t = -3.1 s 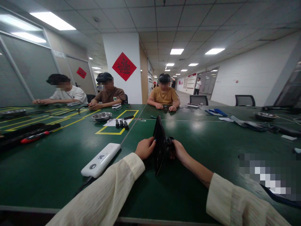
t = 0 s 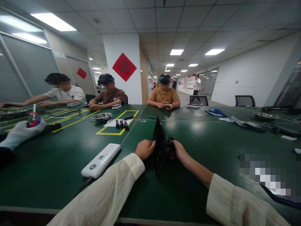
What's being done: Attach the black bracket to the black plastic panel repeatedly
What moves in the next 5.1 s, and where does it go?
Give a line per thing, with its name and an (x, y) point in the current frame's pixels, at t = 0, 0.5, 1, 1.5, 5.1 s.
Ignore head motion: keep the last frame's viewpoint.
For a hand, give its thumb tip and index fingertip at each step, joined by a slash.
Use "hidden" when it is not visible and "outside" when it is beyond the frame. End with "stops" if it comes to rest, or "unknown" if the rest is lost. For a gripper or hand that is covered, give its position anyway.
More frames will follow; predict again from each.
black plastic panel: (159, 146) (159, 146) (159, 146) (158, 146) (153, 150)
black bracket: (170, 146) (170, 146) (170, 146) (169, 144) (168, 137)
left hand: (155, 142)/(152, 151) (155, 141)/(152, 151) (155, 142)/(152, 151) (155, 141)/(152, 151) (135, 137)/(134, 139)
right hand: (172, 141)/(169, 145) (172, 142)/(169, 145) (172, 141)/(169, 145) (168, 140)/(167, 142) (163, 139)/(166, 133)

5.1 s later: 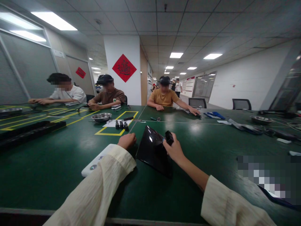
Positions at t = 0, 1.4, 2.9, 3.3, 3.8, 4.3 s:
black plastic panel: (154, 151) (159, 157) (157, 154) (158, 153) (158, 152) (171, 148)
black bracket: (168, 139) (164, 142) (162, 140) (162, 139) (162, 140) (170, 137)
left hand: (136, 138)/(134, 140) (138, 138)/(139, 136) (139, 140)/(140, 136) stops
right hand: (164, 141)/(167, 134) (163, 147)/(166, 136) (161, 147)/(166, 133) (152, 162)/(147, 153) (144, 177)/(137, 172) (154, 160)/(152, 152)

